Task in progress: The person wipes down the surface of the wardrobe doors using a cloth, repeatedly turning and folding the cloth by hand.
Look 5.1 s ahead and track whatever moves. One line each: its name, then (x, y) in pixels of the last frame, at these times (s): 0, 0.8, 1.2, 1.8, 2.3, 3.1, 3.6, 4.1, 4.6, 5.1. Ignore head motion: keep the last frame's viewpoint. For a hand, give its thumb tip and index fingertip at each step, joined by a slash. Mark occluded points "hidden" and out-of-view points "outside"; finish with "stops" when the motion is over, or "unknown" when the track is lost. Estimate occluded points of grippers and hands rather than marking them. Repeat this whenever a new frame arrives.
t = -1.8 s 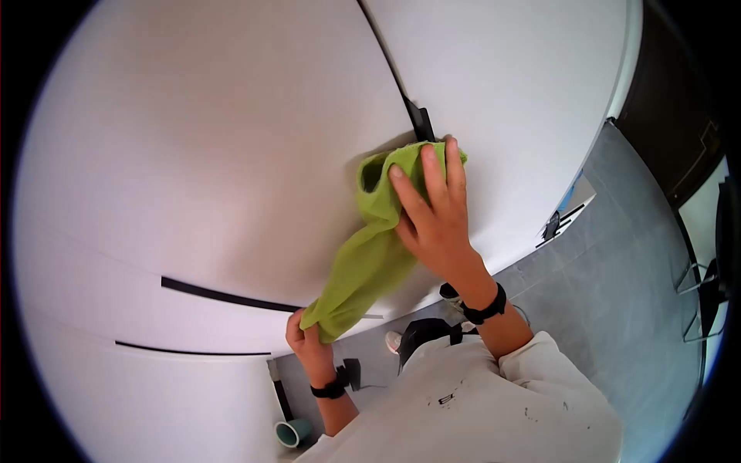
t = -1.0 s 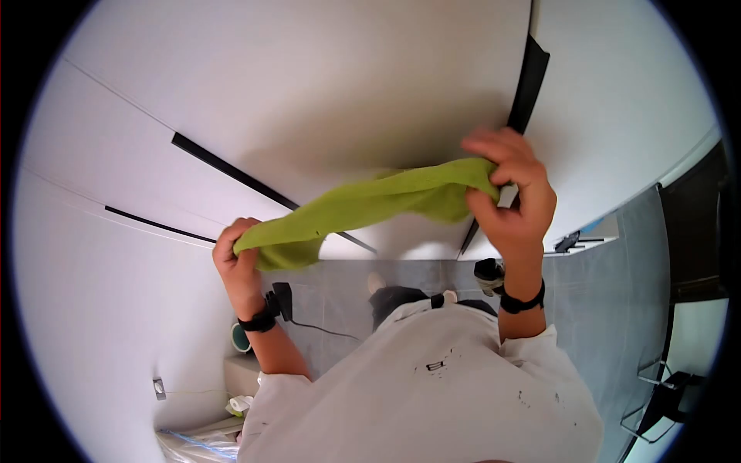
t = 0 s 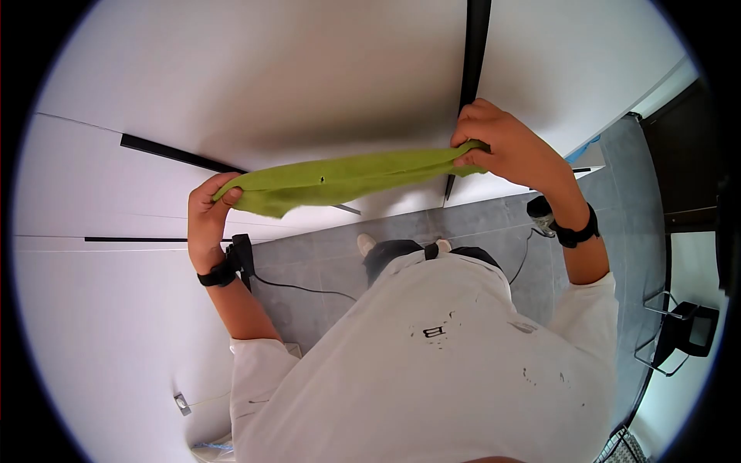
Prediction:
green cleaning cloth: (347, 178) (365, 212) (354, 169) (425, 126) (439, 123) (413, 106) (464, 121) (467, 128) (480, 148) (483, 160)
left hand: (238, 187)/(240, 177) (261, 218)/(263, 209) (249, 224)/(251, 219) (273, 184)/(289, 168) (286, 187)/(296, 179) (294, 170)/(245, 127) (247, 211)/(208, 171) (270, 214)/(257, 167) (345, 221)/(336, 186) (356, 217)/(353, 185)
right hand: (464, 162)/(456, 143) (469, 188)/(460, 176) (474, 107)/(473, 88) (571, 37)/(560, 21) (600, 26)/(596, 8) (556, 59)/(557, 34) (617, 58)/(617, 44) (603, 42)/(608, 36) (573, 51)/(610, 28) (560, 60)/(584, 27)

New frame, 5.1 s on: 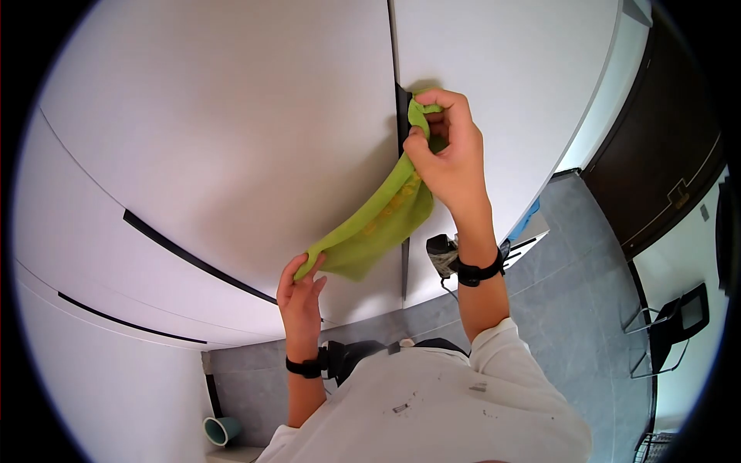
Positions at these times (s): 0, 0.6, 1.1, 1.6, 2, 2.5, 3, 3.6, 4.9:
green cleaning cloth: (382, 216) (418, 200) (431, 187) (434, 191) (433, 187) (436, 187) (428, 236) (476, 234) (403, 269)
left hand: (306, 277)/(304, 254) (387, 288)/(391, 279) (413, 265)/(420, 256) (396, 266)/(402, 260) (407, 270)/(412, 256) (399, 271)/(409, 265) (431, 242)/(429, 220) (423, 263)/(422, 246) (348, 306)/(351, 300)
right hand: (412, 132)/(423, 101) (406, 121)/(420, 107) (406, 118)/(419, 108) (421, 110)/(435, 96) (403, 131)/(414, 103) (422, 123)/(434, 117) (433, 215)/(443, 201) (478, 204)/(496, 199) (448, 235)/(456, 233)

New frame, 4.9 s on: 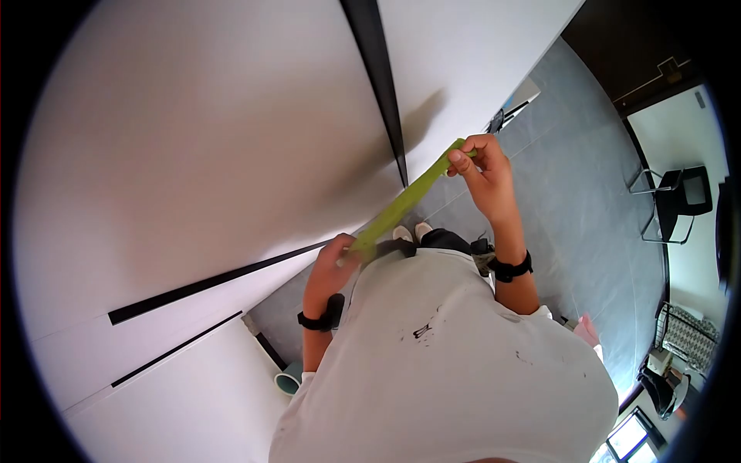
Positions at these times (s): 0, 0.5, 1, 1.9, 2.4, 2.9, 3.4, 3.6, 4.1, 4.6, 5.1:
green cleaning cloth: (405, 201) (413, 202) (448, 158) (567, 63) (569, 77) (602, 73) (503, 134) (428, 223) (255, 385) (228, 402) (185, 409)
left hand: (357, 254)/(358, 245) (367, 242)/(375, 230) (409, 212)/(407, 203) (550, 109)/(542, 104) (550, 139)/(544, 134) (596, 132)/(588, 134) (508, 198)/(498, 187) (475, 279)/(454, 262) (342, 373)/(333, 366) (271, 404)/(273, 399) (219, 422)/(222, 417)
right hand: (451, 154)/(460, 149) (490, 134)/(489, 127) (508, 97)/(505, 94) (573, 20)/(585, 12) (584, 30)/(585, 20) (602, 22)/(607, 16) (469, 37)/(482, 14) (372, 124)/(385, 87) (156, 402)/(135, 388) (180, 396)/(161, 397) (159, 399)/(150, 401)

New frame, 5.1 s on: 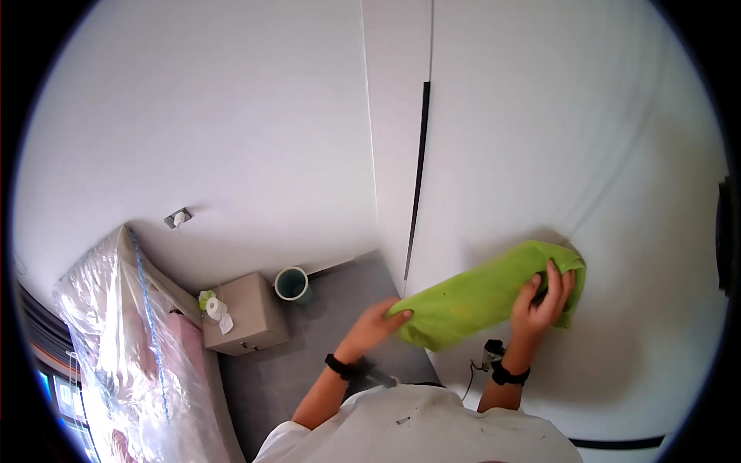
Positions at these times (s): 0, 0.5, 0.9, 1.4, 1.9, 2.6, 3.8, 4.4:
green cleaning cloth: (484, 294) (428, 190) (396, 124) (388, 116) (385, 115) (393, 134) (465, 134) (473, 109)
left hand: (411, 314)/(410, 312) (372, 200)/(371, 203) (380, 106)/(381, 100) (384, 110)/(374, 93) (382, 101)/(373, 82) (375, 123)/(376, 114) (430, 70)/(432, 63) (452, 82)/(459, 56)
right hand: (541, 279)/(552, 263) (456, 185)/(450, 170) (422, 148)/(422, 138) (414, 134)/(414, 124) (416, 140)/(416, 127) (424, 145)/(422, 133) (499, 201)/(506, 180) (478, 202)/(503, 191)

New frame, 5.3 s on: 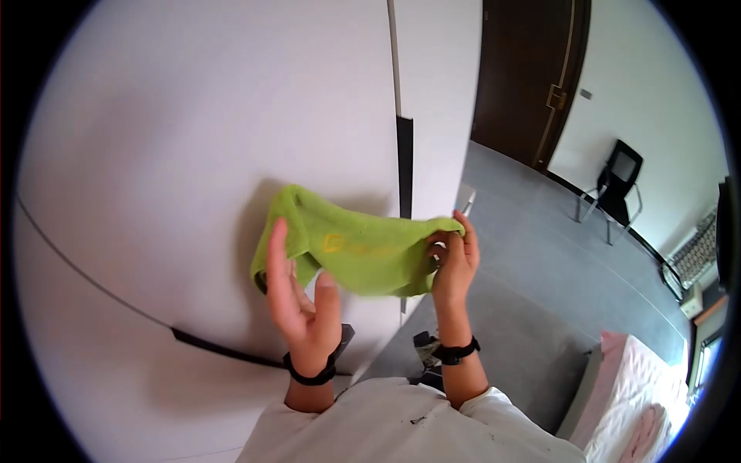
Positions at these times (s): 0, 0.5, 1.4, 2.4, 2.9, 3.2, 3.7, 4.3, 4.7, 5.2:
green cleaning cloth: (353, 249) (333, 339) outside hidden outside hidden (127, 454) (116, 447) outside outside
left hand: (319, 280)/(268, 228) (308, 377)/(298, 378) outside outside outside unknown
right hand: (446, 230)/(446, 214) (340, 312)/(339, 291) unknown

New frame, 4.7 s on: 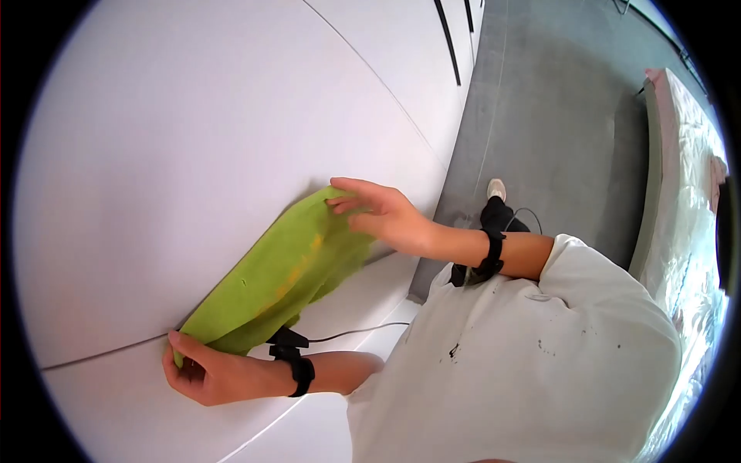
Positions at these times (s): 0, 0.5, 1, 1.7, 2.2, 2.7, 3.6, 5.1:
green cleaning cloth: (278, 272) (325, 154) hidden hidden hidden (626, 267) outside hidden
left hand: (169, 341)/(176, 348) (181, 250)/(153, 266) unknown
right hand: (358, 215)/(335, 180) (371, 127)/(351, 80) unknown

